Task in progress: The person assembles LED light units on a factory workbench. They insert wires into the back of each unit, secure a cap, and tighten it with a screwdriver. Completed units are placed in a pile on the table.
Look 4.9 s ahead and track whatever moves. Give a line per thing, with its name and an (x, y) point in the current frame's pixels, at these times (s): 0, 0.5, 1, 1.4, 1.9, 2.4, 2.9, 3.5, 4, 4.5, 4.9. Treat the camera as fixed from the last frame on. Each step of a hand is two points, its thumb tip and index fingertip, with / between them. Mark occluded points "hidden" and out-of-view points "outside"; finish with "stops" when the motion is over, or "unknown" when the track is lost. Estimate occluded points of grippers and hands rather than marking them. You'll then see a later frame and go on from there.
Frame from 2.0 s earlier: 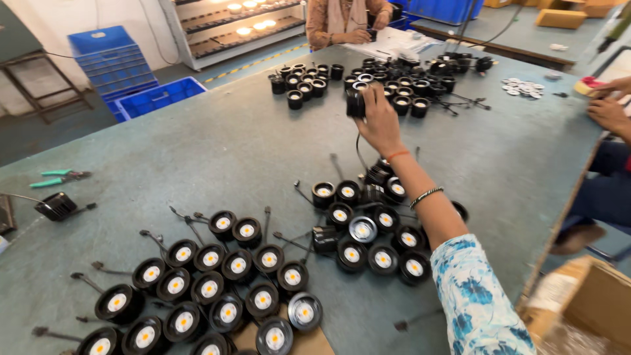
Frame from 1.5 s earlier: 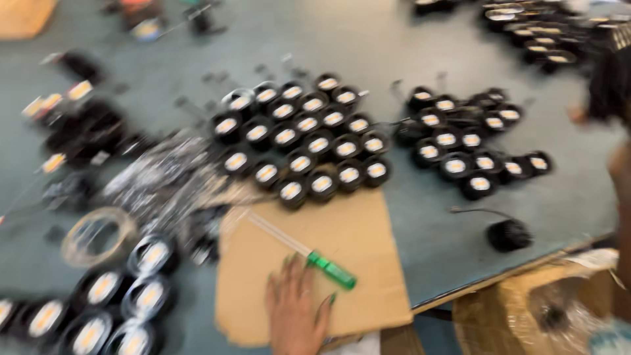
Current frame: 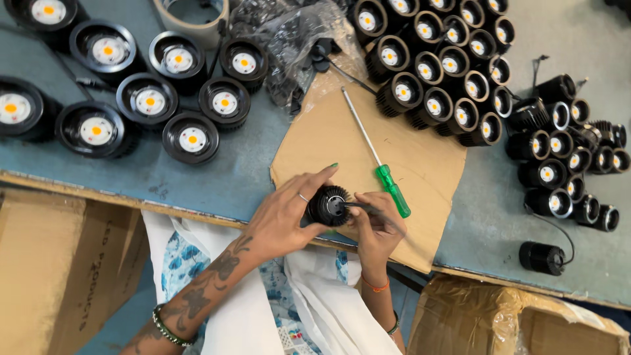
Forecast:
black LED light unit with cable: (328, 206) (335, 216) (339, 216) (340, 218) (340, 224) (343, 216) (345, 199) (341, 204) (340, 202) stops
left hand: (327, 231)/(335, 167) (338, 242)/(335, 185) (339, 241)/(334, 205) (341, 243)/(335, 192) (340, 247)/(341, 195) (344, 231)/(341, 185) (340, 218)/(348, 175) (337, 226)/(344, 182) (331, 222)/(342, 176) (332, 218)/(340, 197) (333, 218)/(336, 210)
right hand: (354, 205)/(358, 198) (358, 208)/(359, 200) (357, 210)/(356, 198) (351, 221)/(347, 195) (348, 227)/(357, 200) (356, 209)/(355, 193) (361, 192)/(360, 180) (382, 208)/(377, 205) (347, 235)/(346, 225) (339, 235)/(339, 227) (356, 227)/(355, 211)

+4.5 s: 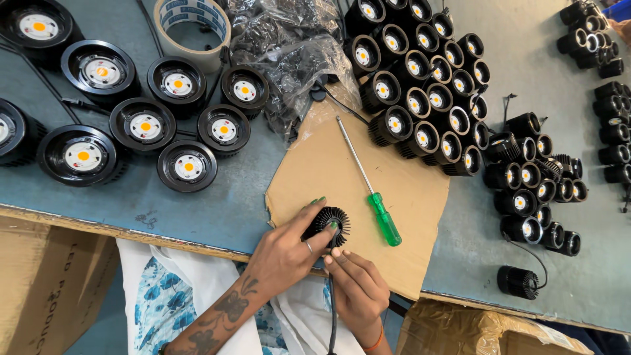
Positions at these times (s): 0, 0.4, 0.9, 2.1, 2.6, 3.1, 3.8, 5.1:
black LED light unit with cable: (328, 227) (330, 227) (326, 229) (330, 214) (331, 218) (330, 219) (331, 219) (336, 221)
small round black cap: hidden hidden hidden (295, 138) (345, 200) (343, 206) (352, 220) (355, 221)
left hand: (323, 246)/(333, 226) (324, 246)/(327, 239) (321, 252)/(325, 250) (320, 235)/(328, 230) (317, 237)/(328, 232) (316, 240)/(327, 233) (317, 240)/(329, 234) (331, 246)/(334, 239)
right hand: (330, 263)/(331, 256) (347, 256)/(346, 240) (335, 232)/(339, 222) (297, 141)/(296, 132) (350, 197)/(350, 189) (353, 214)/(342, 197) (359, 229)/(356, 207) (362, 230)/(359, 211)

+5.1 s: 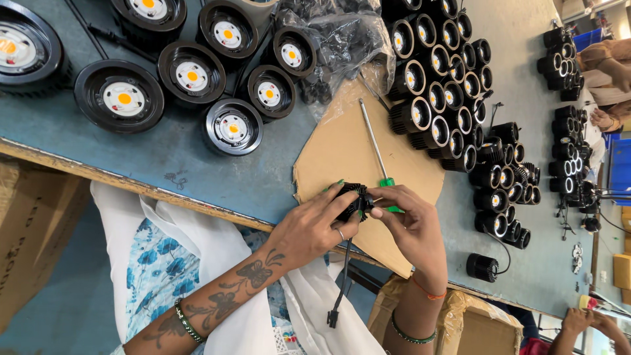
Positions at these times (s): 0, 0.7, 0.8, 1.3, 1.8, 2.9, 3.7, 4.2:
black LED light unit with cable: (352, 201) (353, 201) (354, 201) (353, 202) (345, 202) (340, 206) (341, 204) (345, 203)
green-handled screwdriver: (384, 173) (384, 173) (384, 173) (384, 173) (384, 173) (384, 173) (385, 176) (441, 181)
small round black cap: (367, 203) (366, 203) (366, 203) (362, 207) (361, 204) (350, 206) (348, 204) (353, 203)
left hand: (344, 224)/(349, 218) (345, 224)/(349, 218) (345, 224)/(349, 218) (342, 227)/(350, 218) (339, 221)/(359, 199) (334, 227)/(351, 207) (329, 224)/(347, 203) (329, 228)/(350, 204)
right hand: (373, 212)/(371, 193) (369, 210)/(368, 190) (369, 211)/(367, 189) (370, 213)/(363, 198) (366, 210)/(370, 187) (353, 211)/(349, 187) (376, 194)/(376, 182) (424, 197)/(421, 182)

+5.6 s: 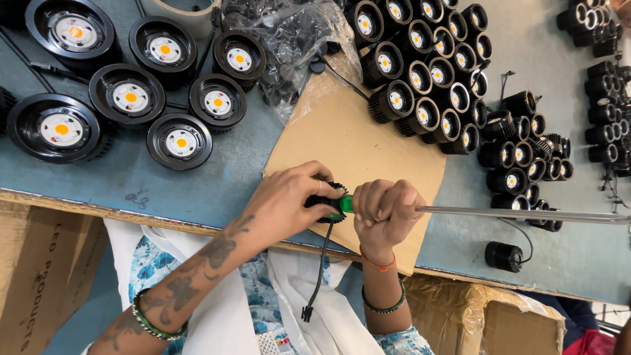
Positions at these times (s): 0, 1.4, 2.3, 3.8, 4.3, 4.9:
black LED light unit with cable: (328, 202) (333, 202) (326, 200) (309, 208) stops
green-handled screwdriver: (444, 210) (510, 258) (376, 169) (368, 188) stops
small round black cap: hidden (341, 201) (336, 200) (301, 211) stops
left hand: (334, 213)/(340, 195) (333, 208)/(338, 197) (326, 209)/(333, 192) (293, 221)/(305, 197) stops
right hand: (414, 194)/(387, 215) (464, 222)/(439, 233) (382, 179)/(387, 180) (299, 239)/(325, 195) stops

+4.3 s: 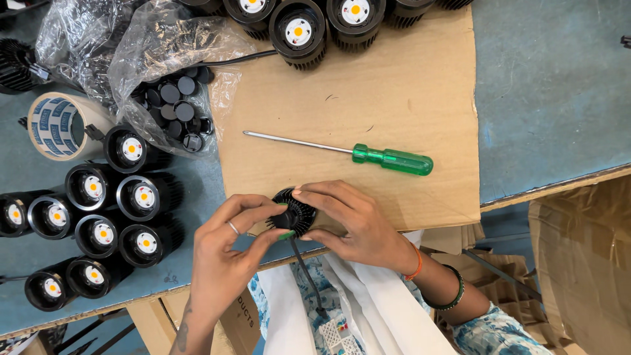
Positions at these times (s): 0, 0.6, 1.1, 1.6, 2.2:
left hand: (281, 233)/(280, 206) (285, 232)/(284, 207) (281, 239)/(282, 216) (281, 238)/(282, 214) (290, 219)/(288, 189)
right hand: (306, 242)/(297, 193) (305, 242)/(297, 194) (304, 245)/(298, 198) (303, 246)/(297, 198) (308, 216)/(292, 210)

